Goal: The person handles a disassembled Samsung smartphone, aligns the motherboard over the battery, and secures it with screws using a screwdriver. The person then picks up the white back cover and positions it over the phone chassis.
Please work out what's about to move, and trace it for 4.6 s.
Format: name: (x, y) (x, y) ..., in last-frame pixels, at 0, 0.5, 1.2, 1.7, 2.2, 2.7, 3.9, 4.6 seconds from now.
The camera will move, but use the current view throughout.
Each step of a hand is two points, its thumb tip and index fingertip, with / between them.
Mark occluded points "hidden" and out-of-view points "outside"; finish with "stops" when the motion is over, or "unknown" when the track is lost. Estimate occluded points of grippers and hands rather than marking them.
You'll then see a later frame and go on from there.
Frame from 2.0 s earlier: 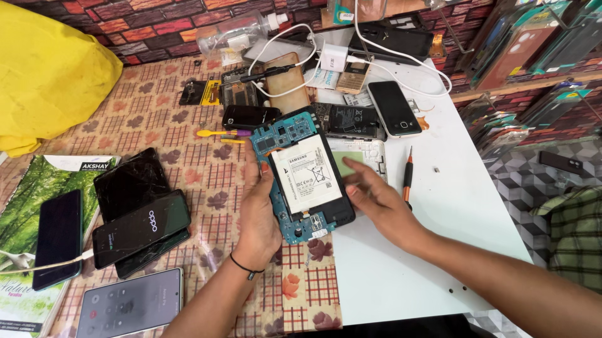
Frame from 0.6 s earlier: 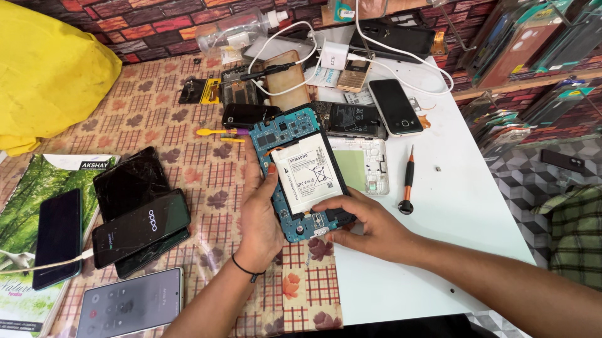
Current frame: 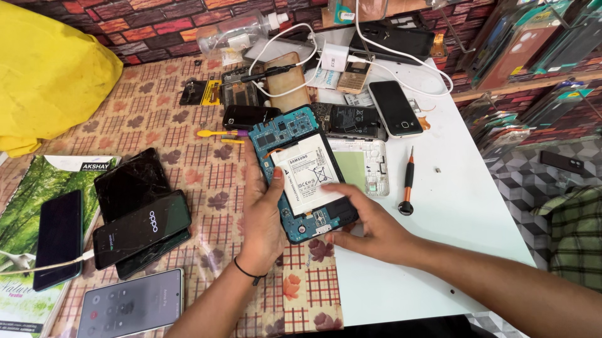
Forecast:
opened Samsung device with blue motherboard and white battery: (303, 176) (318, 182) (322, 176) (320, 175) (323, 174) (321, 176) (314, 182) (313, 181)
left hand: (278, 170)/(252, 138) (299, 178)/(267, 141) (320, 208)/(278, 143) (320, 208)/(277, 145) (321, 208)/(278, 143) (320, 209)/(277, 143) (313, 202)/(272, 145) (313, 202)/(272, 149)
right hand: (330, 240)/(322, 188) (332, 223)/(349, 154) (335, 220)/(352, 156) (333, 220)/(349, 154) (333, 220)/(352, 156) (332, 219)/(352, 157) (341, 237)/(329, 214) (336, 225)/(333, 215)

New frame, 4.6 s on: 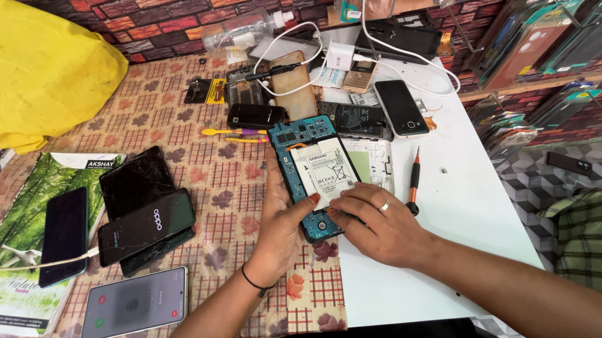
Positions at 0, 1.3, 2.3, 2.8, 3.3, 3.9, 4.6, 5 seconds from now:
opened Samsung device with blue motherboard and white battery: (315, 177) (314, 172) (314, 170) (317, 168) (331, 172) (321, 177) (314, 184) (313, 186)
left hand: (316, 199)/(274, 146) (316, 202)/(271, 142) (315, 196)/(272, 137) (318, 197)/(274, 137) (325, 200)/(283, 137) (303, 179)/(289, 148) (286, 178)/(283, 167) (287, 179)/(282, 166)
right hand: (339, 222)/(335, 211) (345, 225)/(336, 214) (338, 233)/(334, 210) (340, 231)/(333, 212) (373, 165)/(373, 141) (349, 203)/(341, 182) (347, 213)/(342, 198) (346, 215)/(343, 200)

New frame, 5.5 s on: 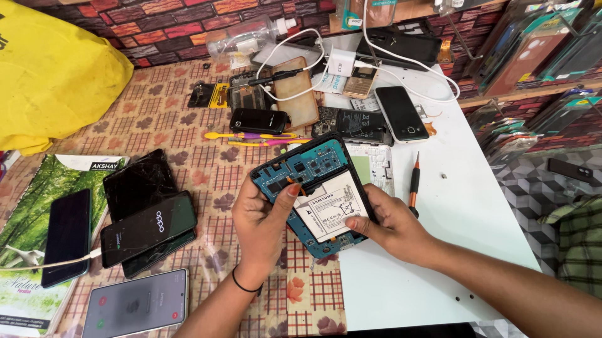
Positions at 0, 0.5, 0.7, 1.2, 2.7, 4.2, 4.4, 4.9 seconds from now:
opened Samsung device with blue motherboard and white battery: (315, 194) (316, 192) (317, 192) (319, 189) (320, 190) (358, 224) (357, 226) (356, 231)
left hand: (294, 187)/(287, 174) (287, 191)/(288, 169) (265, 185)/(279, 164) (307, 194)/(289, 162) (312, 195)/(272, 160) (356, 224)/(348, 190) (357, 226)/(350, 194) (357, 231)/(353, 199)
right hand: (349, 222)/(346, 208) (349, 220)/(346, 206) (349, 219)/(345, 206) (350, 218)/(345, 200) (351, 217)/(345, 195) (354, 205)/(349, 192) (360, 207)/(354, 198) (355, 215)/(356, 210)

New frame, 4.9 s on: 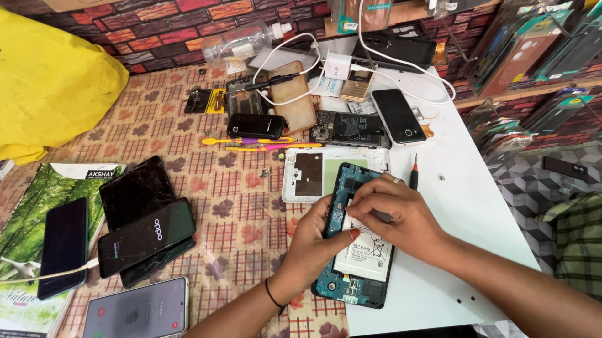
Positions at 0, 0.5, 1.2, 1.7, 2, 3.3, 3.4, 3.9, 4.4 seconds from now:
opened Samsung device with blue motherboard and white battery: (356, 235) (356, 236) (357, 241) (358, 244) (357, 243) (354, 242) (356, 244) stops
left hand: (357, 234)/(352, 202) (358, 234)/(354, 204) (360, 237)/(358, 206) (362, 240)/(360, 208) (362, 240)/(360, 208) (358, 236)/(357, 206) (362, 239)/(362, 210) stops
right hand: (355, 219)/(355, 214) (355, 219)/(351, 211) (370, 215)/(354, 211) (360, 221)/(359, 214) (361, 221)/(352, 211) (364, 227)/(346, 214) stops

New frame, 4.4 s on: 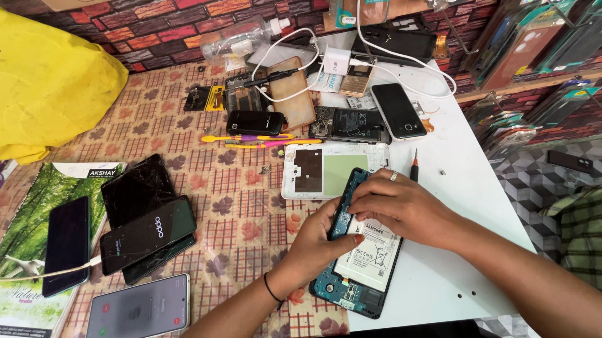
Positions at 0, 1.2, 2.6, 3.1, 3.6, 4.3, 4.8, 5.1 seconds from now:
opened Samsung device with blue motherboard and white battery: (358, 243) (348, 240) (351, 236) (344, 237) (340, 232) stops
orange and black screwdriver: (414, 174) (414, 174) (445, 108) (359, 165) (357, 176) (360, 186) stops
left hand: (361, 240)/(361, 207) (348, 216)/(346, 206) (345, 208)/(346, 199) (342, 210)/(341, 199) stops
right hand: (367, 222)/(353, 211) (356, 221)/(340, 210) (446, 111)/(454, 97) (354, 179)/(354, 160) (350, 191)/(350, 175) (348, 198)/(350, 184) stops

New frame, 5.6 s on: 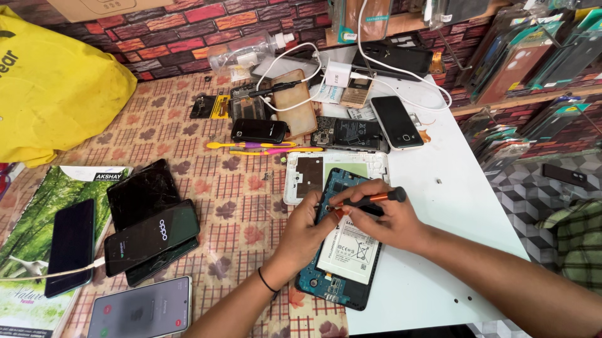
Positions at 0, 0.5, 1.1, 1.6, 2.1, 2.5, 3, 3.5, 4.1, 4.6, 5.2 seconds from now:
opened Samsung device with blue motherboard and white battery: (342, 238) (346, 225) stops
orange and black screwdriver: (365, 200) (367, 207) (363, 212) (366, 212) (363, 215) (364, 217) (361, 227) (363, 217) stops
left hand: (340, 213)/(339, 206) (329, 208)/(327, 198) (331, 213)/(325, 205) (332, 212)/(326, 205) (329, 213)/(324, 203) stops
right hand: (350, 213)/(352, 197) (350, 212)/(345, 199) (347, 221)/(341, 209) (349, 219)/(344, 209) (348, 222)/(342, 211) (347, 223)/(341, 212) (341, 232)/(336, 219) (347, 223)/(340, 211) stops

